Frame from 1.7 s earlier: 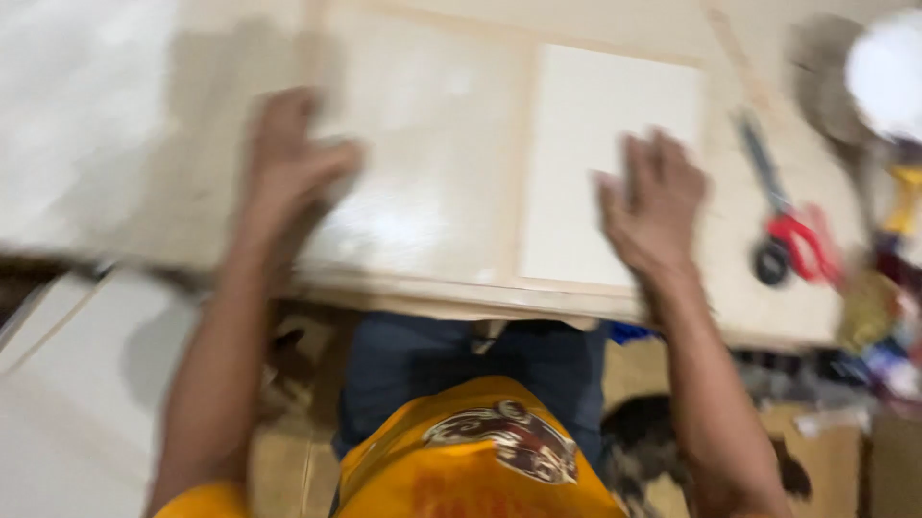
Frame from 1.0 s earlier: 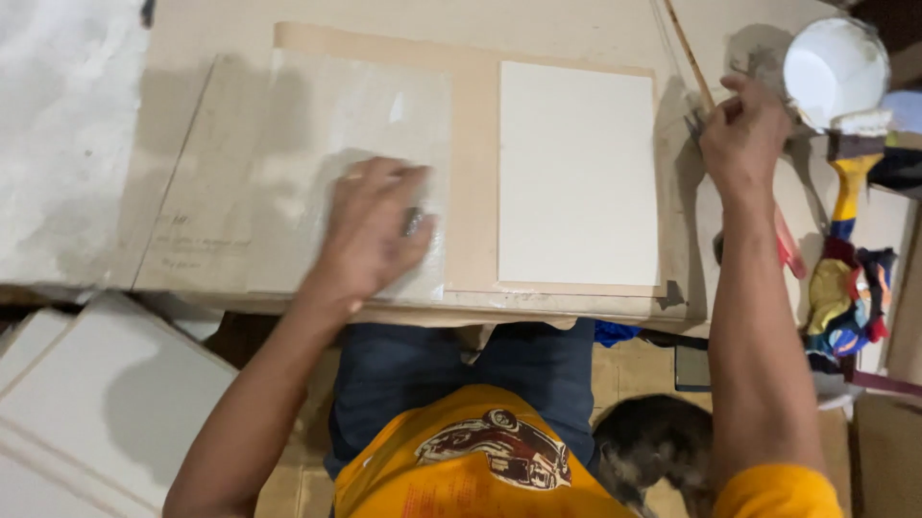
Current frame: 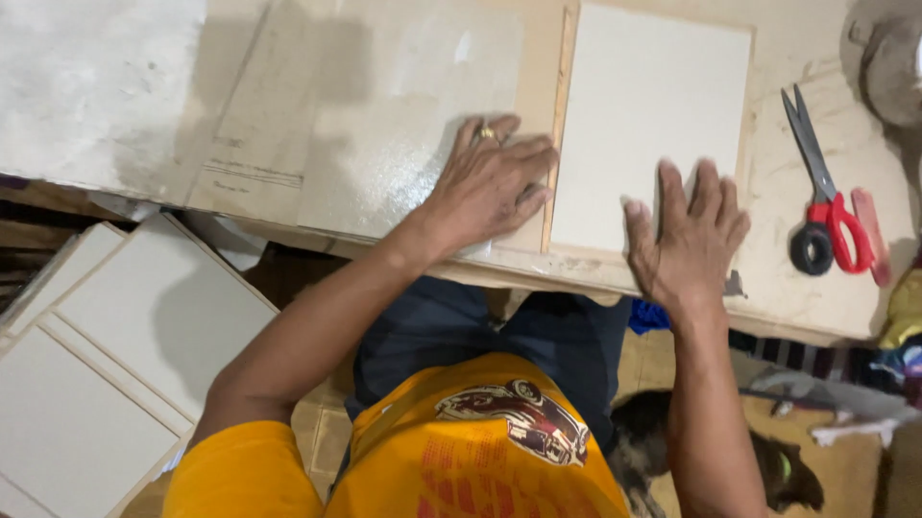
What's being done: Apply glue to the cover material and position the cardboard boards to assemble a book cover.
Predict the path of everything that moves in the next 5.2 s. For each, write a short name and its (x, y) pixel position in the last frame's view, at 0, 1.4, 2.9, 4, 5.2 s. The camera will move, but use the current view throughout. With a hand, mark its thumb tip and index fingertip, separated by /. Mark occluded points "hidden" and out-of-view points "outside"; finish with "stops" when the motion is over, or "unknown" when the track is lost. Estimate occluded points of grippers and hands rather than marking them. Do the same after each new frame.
thin wooden spacer stick: (559, 127) (558, 115) (562, 110) (558, 136) (566, 99)
narrow cardboard spine strip: hidden hidden (534, 85) (552, 96) (560, 62)
left hand: (544, 196)/(555, 160) (555, 211)/(556, 148) (512, 115)/(522, 99) (538, 126)/(551, 116) (520, 93)/(557, 71)
right hand: (626, 206)/(661, 173) (550, 84)/(550, 54) (554, 190)/(556, 136) (561, 186)/(565, 144) (539, 217)/(557, 144)

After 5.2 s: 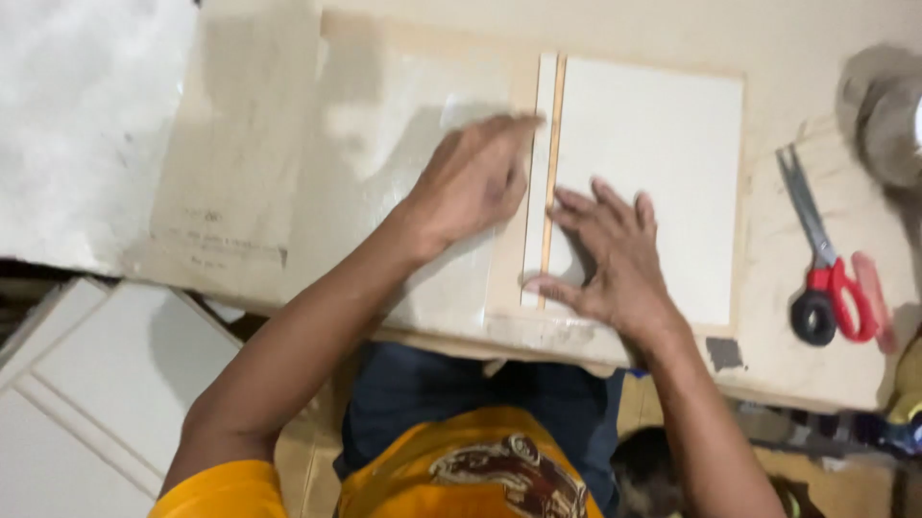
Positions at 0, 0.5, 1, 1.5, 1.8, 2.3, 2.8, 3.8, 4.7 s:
large cardboard board with one glued side: (403, 187) (403, 187) (403, 187) (403, 187) (403, 187) (403, 187) (403, 187) (376, 173) (333, 178)
thin wooden spacer stick: (553, 176) (548, 182) (548, 182) (548, 182) (548, 182) (548, 182) (548, 176) (775, 83) (508, 200)
left hand: (506, 164)/(544, 142) (526, 211)/(550, 155) (552, 155)/(564, 100) (555, 143)/(565, 102) (556, 131)/(565, 105) (552, 99)/(570, 40) (528, 223)/(548, 105) (480, 180)/(515, 64) (515, 262)/(512, 202)
right hand: (529, 288)/(546, 211) (527, 290)/(542, 216) (527, 292)/(531, 230) (528, 287)/(528, 220) (527, 330)/(516, 282) (515, 362)/(515, 304) (582, 59)/(563, 60) (872, 242)/(902, 292) (597, 261)/(621, 239)

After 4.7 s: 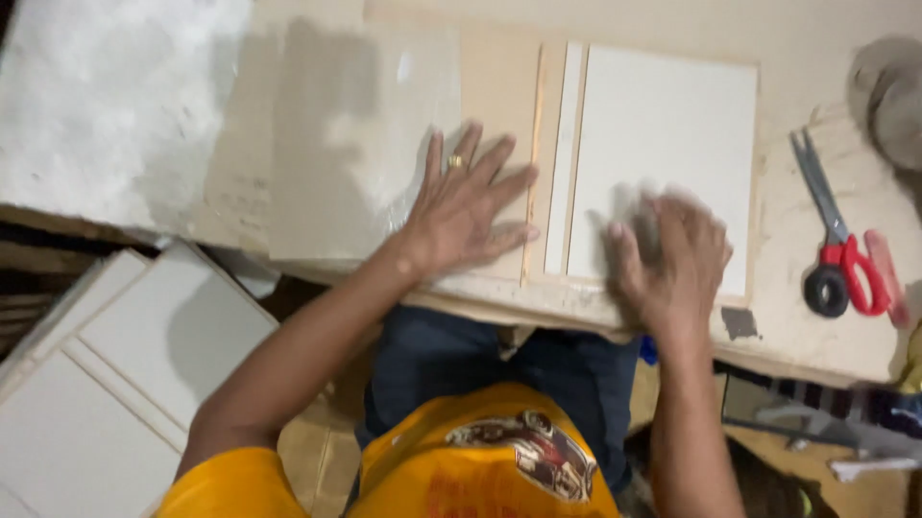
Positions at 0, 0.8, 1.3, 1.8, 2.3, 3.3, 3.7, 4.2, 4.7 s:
large cardboard board with one glued side: (367, 151) (370, 133) (369, 145) (372, 144) (460, 158) (456, 158) stops
thin wooden spacer stick: (533, 165) (556, 144) (525, 154) (525, 154) (535, 155) (552, 158) stops
left hand: (535, 233)/(532, 178) (558, 231)/(556, 172) (388, 134)/(368, 86) (283, 114)/(251, 145) (232, 127)/(274, 94) (400, 166)/(362, 125) stops
right hand: (612, 232)/(635, 214) (610, 229)/(636, 188) (629, 227)/(633, 197) (483, 151)/(476, 142) (653, 137)/(640, 79) (544, 233)/(546, 216) stops

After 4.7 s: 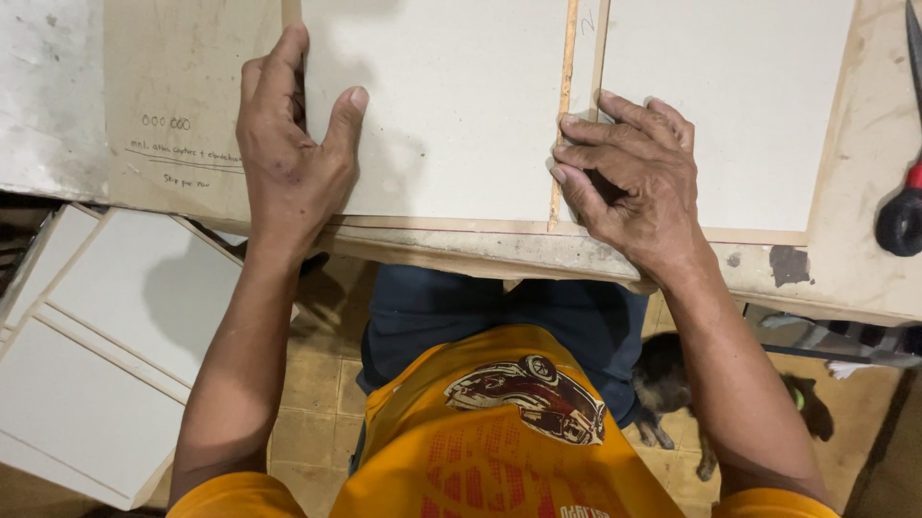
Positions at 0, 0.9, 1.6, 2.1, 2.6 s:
large cardboard board with one glued side: (432, 79) (433, 80) (437, 27) (440, 50) (442, 60)
thin wooden spacer stick: (566, 79) (555, 82) (578, 2) stops
left hand: (357, 90)/(294, 27) (359, 90)/(294, 21) (356, 87)/(293, 5) (357, 101)/(298, 34) (361, 106)/(303, 38)
right hand: (554, 168)/(557, 152) (555, 167)/(557, 153) (557, 137)/(554, 101) (561, 5)/outside (553, 14)/outside

